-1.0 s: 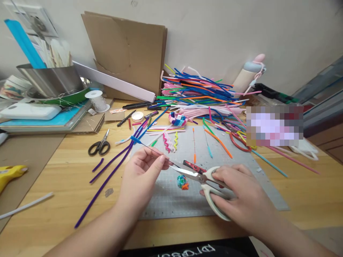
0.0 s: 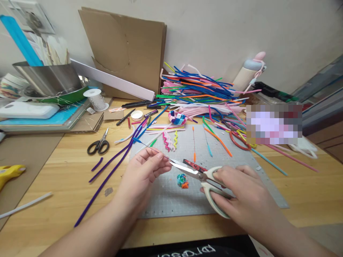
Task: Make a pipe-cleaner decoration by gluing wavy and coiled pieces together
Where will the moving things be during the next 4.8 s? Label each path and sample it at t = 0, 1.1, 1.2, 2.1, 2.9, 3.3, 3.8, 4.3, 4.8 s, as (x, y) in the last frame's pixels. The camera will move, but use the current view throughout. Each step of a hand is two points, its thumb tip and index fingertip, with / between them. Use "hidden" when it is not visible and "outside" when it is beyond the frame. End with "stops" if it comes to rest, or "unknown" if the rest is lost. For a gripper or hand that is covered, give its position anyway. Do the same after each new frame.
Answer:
large scissors with pale handles: (206, 178) (205, 180) (205, 180) (224, 176) (209, 181) stops
right hand: (208, 186)/(215, 189) (211, 185)/(218, 194) (210, 186)/(218, 194) (217, 185)/(225, 178) (215, 188)/(218, 192) (212, 187)/(217, 190) stops

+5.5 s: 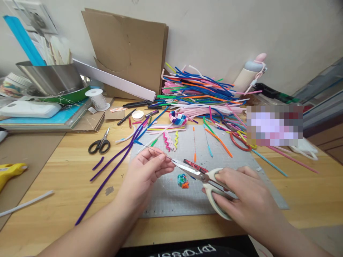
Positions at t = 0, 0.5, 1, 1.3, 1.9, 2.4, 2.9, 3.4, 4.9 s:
large scissors with pale handles: (207, 179) (232, 162) (241, 178) (243, 176) stops
blue pipe cleaner with stripped middle: (166, 157) (167, 156) (187, 174) (190, 173) (212, 140) (212, 136) stops
red and black lighter: (196, 166) (196, 166) (196, 166) (196, 166) (196, 166) (197, 167) (218, 146) (201, 143) (231, 143)
green pipe cleaner with stripped middle: (153, 143) (153, 143) (153, 143) (153, 143) (153, 143) (153, 143) (152, 154) (152, 156) (191, 167)
left hand: (169, 155)/(163, 156) (169, 154)/(163, 155) (181, 164)/(175, 166) (183, 165)/(176, 167) (152, 144)/(148, 143) (137, 150)/(133, 152) (145, 155)/(145, 159) (149, 155)/(146, 157) (183, 171)/(177, 175)
right hand: (212, 185)/(219, 192) (231, 171)/(240, 173) (237, 178)/(237, 180) (191, 196)/(190, 196) (208, 152)/(215, 154) (205, 165)/(206, 165) (210, 158)/(214, 156) (189, 143)/(192, 141) (204, 139)/(202, 141)

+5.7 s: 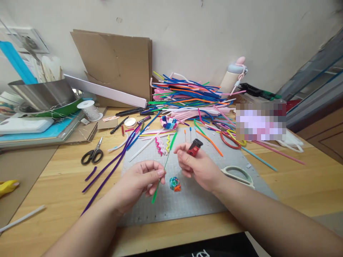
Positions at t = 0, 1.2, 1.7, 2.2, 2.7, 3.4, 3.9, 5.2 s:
red and black lighter: (193, 150) (180, 160) (179, 156) (178, 158) (179, 157) (180, 158) stops
left hand: (168, 172)/(163, 177) (170, 170)/(165, 172) (172, 172)/(167, 175) (174, 175)/(170, 179) (175, 176)/(172, 182) (173, 176)/(171, 178) (174, 174)/(169, 175) (175, 174)/(170, 176)
right hand: (179, 148)/(179, 152) (176, 153)/(179, 169) (177, 154)/(182, 168) (175, 158)/(180, 171) (176, 156)/(181, 170) (177, 156)/(181, 170) (179, 155)/(181, 168) (179, 155)/(182, 169)

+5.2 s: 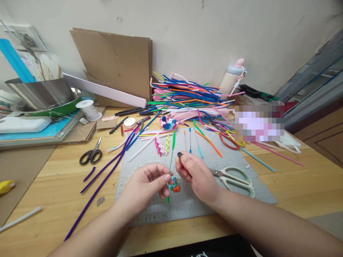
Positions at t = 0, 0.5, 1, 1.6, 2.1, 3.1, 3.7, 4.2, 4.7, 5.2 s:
red and black lighter: (181, 157) (180, 159) (180, 162) (180, 164) (179, 162) (179, 159) (179, 158) (180, 157) (180, 157) (178, 159)
green pipe cleaner with stripped middle: (171, 166) (171, 169) (172, 175) (173, 176) (172, 175) (171, 166) stops
left hand: (175, 175)/(170, 177) (177, 177)/(173, 181) (177, 181)/(176, 186) (177, 183)/(177, 189) (177, 182)/(172, 186) (176, 177)/(168, 178) stops

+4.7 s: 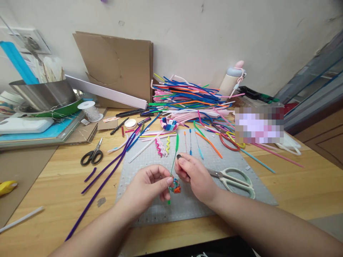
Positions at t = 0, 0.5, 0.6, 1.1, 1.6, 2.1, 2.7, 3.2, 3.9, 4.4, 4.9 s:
red and black lighter: (180, 158) (179, 160) (179, 161) (176, 167) (187, 158) (193, 149) (203, 138) (203, 144) (193, 148) (194, 146) (190, 148)
green pipe cleaner with stripped middle: (173, 167) (173, 167) (173, 167) (161, 161) (168, 158) (171, 157) (176, 147) (147, 145) (176, 145) stops
left hand: (178, 178)/(170, 180) (178, 179)/(170, 180) (177, 178)/(170, 180) (167, 168)/(162, 170) (141, 147)/(133, 133) (148, 155)/(147, 154) (149, 155)/(145, 159) (139, 148)/(137, 152) (149, 153)/(146, 157) stops
right hand: (177, 158)/(182, 171) (176, 161)/(181, 173) (176, 162)/(182, 173) (165, 172)/(170, 175) (181, 169)/(186, 170) (186, 158)/(190, 160) (190, 141)/(196, 145) (207, 128)/(198, 145) (189, 146)/(190, 156) (190, 146)/(192, 154) (185, 149)/(189, 159)

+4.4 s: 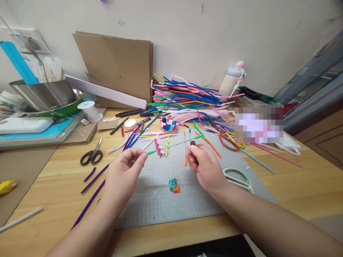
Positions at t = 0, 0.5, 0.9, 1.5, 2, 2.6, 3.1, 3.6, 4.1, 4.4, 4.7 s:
red and black lighter: (193, 146) (189, 148) (185, 151) (185, 152) (182, 154) (179, 156) (176, 158) (173, 160) (203, 159) (214, 141) (216, 140)
green pipe cleaner with stripped middle: (175, 145) (177, 147) (178, 149) (178, 150) (180, 152) (181, 152) (182, 152) (183, 153) (174, 144) (175, 144) (177, 145)
left hand: (149, 153)/(145, 158) (150, 154)/(147, 158) (151, 156)/(148, 160) (151, 157)/(148, 161) (153, 157)/(151, 161) (155, 158)/(152, 162) (155, 159)/(153, 163) (155, 159)/(153, 163) (148, 154)/(146, 158) (148, 154)/(146, 158) (151, 155)/(148, 159)
right hand: (189, 146)/(191, 154) (184, 149)/(189, 159) (181, 152)/(185, 161) (180, 153)/(185, 162) (178, 156)/(184, 166) (176, 159)/(181, 168) (173, 161)/(178, 169) (168, 163)/(176, 172) (188, 152)/(197, 167) (200, 134)/(202, 142) (198, 136)/(202, 139)

